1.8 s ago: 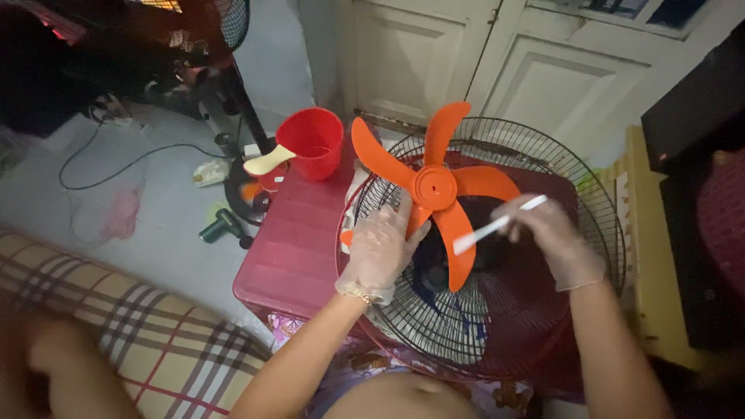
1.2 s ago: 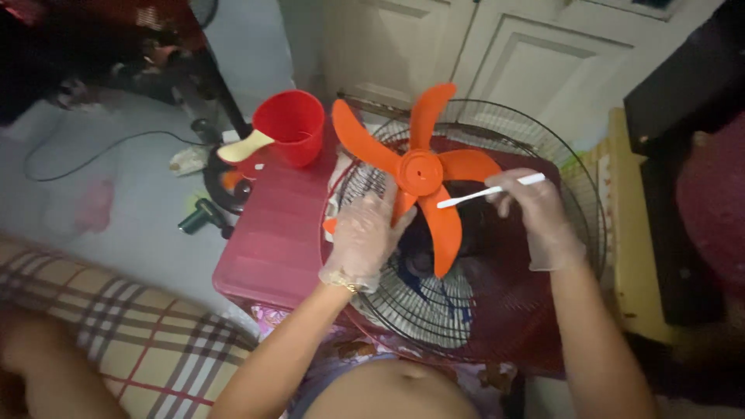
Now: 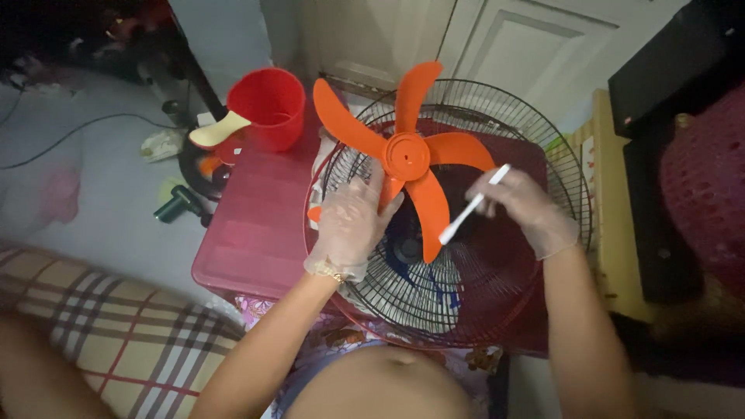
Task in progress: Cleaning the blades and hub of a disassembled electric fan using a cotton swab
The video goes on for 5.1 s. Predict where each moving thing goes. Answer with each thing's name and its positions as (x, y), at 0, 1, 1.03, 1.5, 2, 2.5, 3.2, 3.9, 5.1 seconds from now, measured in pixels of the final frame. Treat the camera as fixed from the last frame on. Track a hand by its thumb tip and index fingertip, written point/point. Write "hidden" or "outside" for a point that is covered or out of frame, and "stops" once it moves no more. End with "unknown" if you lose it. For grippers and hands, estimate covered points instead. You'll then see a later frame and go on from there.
orange five-blade fan propeller: (406, 157) (407, 157) (408, 158) (431, 184) stops
white toothbrush: (475, 204) (488, 160) (488, 160) (498, 169) (492, 172) (494, 174) (476, 172) (480, 177) (479, 183)
left hand: (399, 199)/(374, 160) (402, 202)/(377, 163) (402, 202)/(377, 163) (409, 224)/(399, 183) (409, 223)/(399, 183) (409, 223)/(399, 182) (408, 225)/(397, 182) stops
right hand: (479, 187)/(475, 192) (502, 155)/(492, 147) (501, 158)/(491, 149) (510, 157)/(500, 158) (495, 163)/(489, 169) (498, 165)/(492, 174) (487, 162)/(470, 166) (486, 172)/(474, 175) (486, 172)/(475, 174)

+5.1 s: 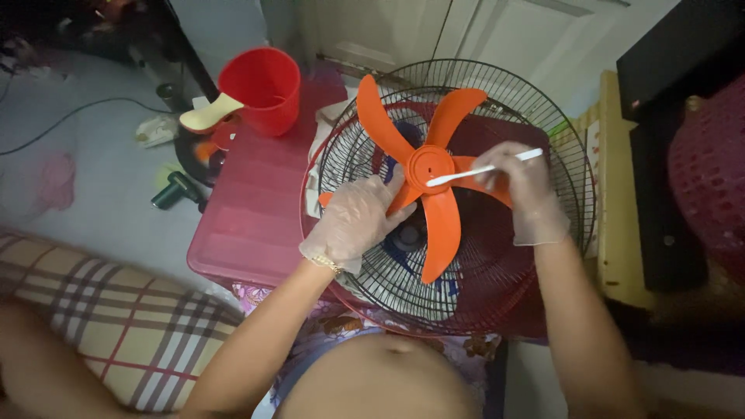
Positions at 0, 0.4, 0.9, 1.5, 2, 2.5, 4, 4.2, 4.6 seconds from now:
white toothbrush: (484, 169) (491, 164) (492, 157) (494, 156) (468, 166) (473, 166) (484, 166) (480, 168) (475, 174)
right hand: (492, 158)/(480, 159) (500, 151)/(490, 154) (505, 150)/(501, 143) (511, 143)/(508, 150) (479, 160)/(485, 169) (488, 158)/(495, 171) (504, 151)/(513, 167) (498, 154)/(511, 165) (483, 162)/(500, 170)

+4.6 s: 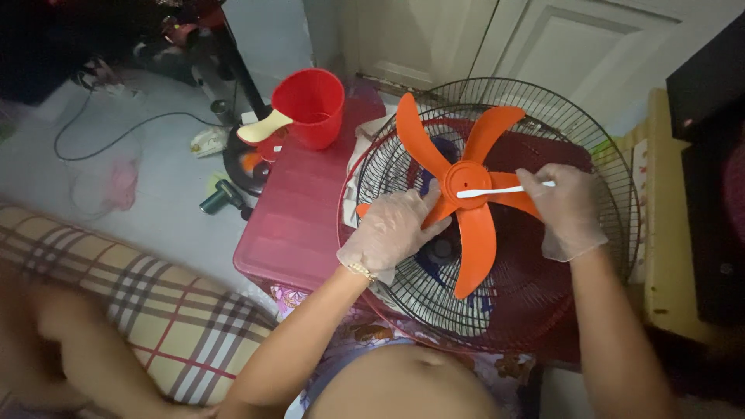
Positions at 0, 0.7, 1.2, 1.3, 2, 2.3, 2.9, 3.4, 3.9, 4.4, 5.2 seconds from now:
orange five-blade fan propeller: (467, 184) (467, 184) (466, 183) (467, 185) (471, 180) (467, 189) (493, 194) (454, 190) (457, 187) (459, 186) (462, 184)
white toothbrush: (506, 190) (507, 186) (499, 189) (499, 190) (486, 185) (503, 184) (532, 192) (497, 197) (489, 186) (472, 195) (503, 158)
left hand: (442, 227)/(433, 185) (443, 226)/(433, 183) (444, 227)/(434, 185) (443, 226)/(434, 185) (442, 222)/(436, 186) (436, 227)/(436, 186) (462, 220)/(447, 212) (437, 227)/(423, 183) (433, 226)/(422, 180) (433, 231)/(430, 183) (436, 229)/(428, 182)
right hand: (515, 178)/(532, 187) (521, 174)/(535, 182) (512, 180)/(528, 184) (511, 181)/(527, 189) (512, 180)/(521, 188) (510, 184)/(533, 193) (558, 201)/(554, 208) (508, 212)/(516, 202) (500, 195)/(509, 190) (478, 204)/(487, 203) (515, 177)/(508, 158)

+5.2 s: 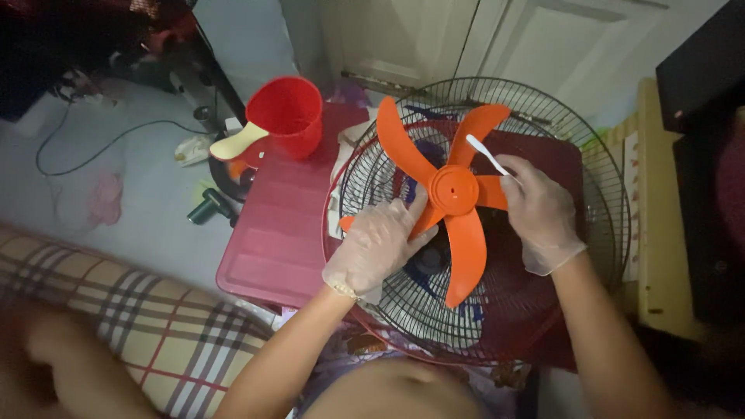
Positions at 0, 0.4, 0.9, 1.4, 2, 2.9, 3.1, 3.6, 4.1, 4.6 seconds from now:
white toothbrush: (494, 161) (511, 157) (503, 148) (474, 156) (480, 167) (485, 166) (503, 150) (515, 142) (499, 147) (452, 181)
right hand: (507, 180)/(498, 161) (525, 175)/(517, 157) (516, 178)/(512, 152) (492, 181)/(485, 163) (496, 185)/(487, 167) (496, 186)/(488, 166) (515, 174)/(508, 154) (526, 168)/(522, 149) (512, 173)/(505, 155) (476, 197)/(463, 179)

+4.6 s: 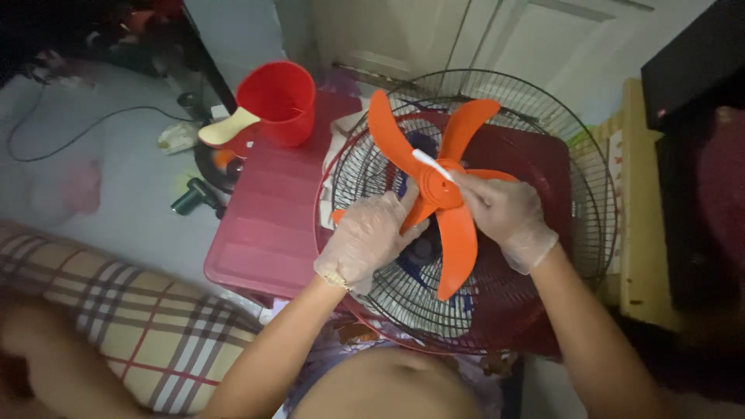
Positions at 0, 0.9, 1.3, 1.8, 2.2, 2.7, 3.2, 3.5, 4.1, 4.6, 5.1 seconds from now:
orange five-blade fan propeller: (442, 184) (441, 184) (443, 184) (455, 223) (451, 269) (443, 235) (444, 249) (447, 248) (448, 226) (430, 193) (408, 166)
white toothbrush: (446, 175) (437, 201) (445, 165) (465, 155) (480, 148) (498, 150) (470, 202) (483, 177) (534, 122) (545, 130) (550, 109)
left hand: (418, 234)/(413, 183) (416, 230)/(412, 194) (416, 227)/(415, 180) (408, 248)/(414, 208) (399, 253)/(416, 239) (402, 233)/(415, 225) (399, 234)/(414, 234) (397, 232)/(411, 234) (401, 218)/(420, 206) (394, 200)/(397, 160) (400, 195)/(366, 152)
right hand: (469, 191)/(457, 172) (463, 211)/(449, 199) (468, 177)/(456, 166) (642, 104)/(655, 86) (500, 151)/(497, 161) (510, 157)/(516, 158) (481, 202)/(485, 215) (495, 177)/(500, 191) (542, 138)/(534, 148) (552, 144)/(545, 145) (555, 132)/(552, 136)

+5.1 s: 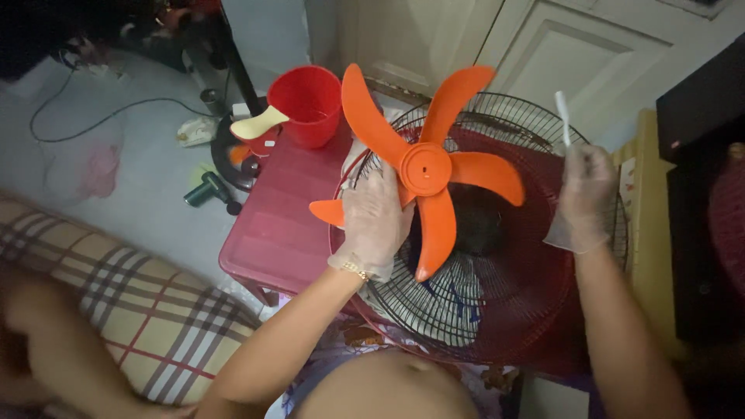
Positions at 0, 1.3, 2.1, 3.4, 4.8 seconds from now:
orange five-blade fan propeller: (425, 170) (432, 182) (432, 185) (442, 140) (462, 171)
white toothbrush: (566, 126) (508, 193) (513, 200) hidden (504, 215)
left hand: (415, 197)/(386, 153) (421, 214)/(396, 168) (418, 219)/(395, 171) (439, 186)/(409, 148) (443, 214)/(425, 176)
right hand: (570, 149)/(566, 152) (510, 186)/(527, 190) (530, 185)/(536, 187) (578, 157)/(557, 162) (514, 200)/(528, 211)

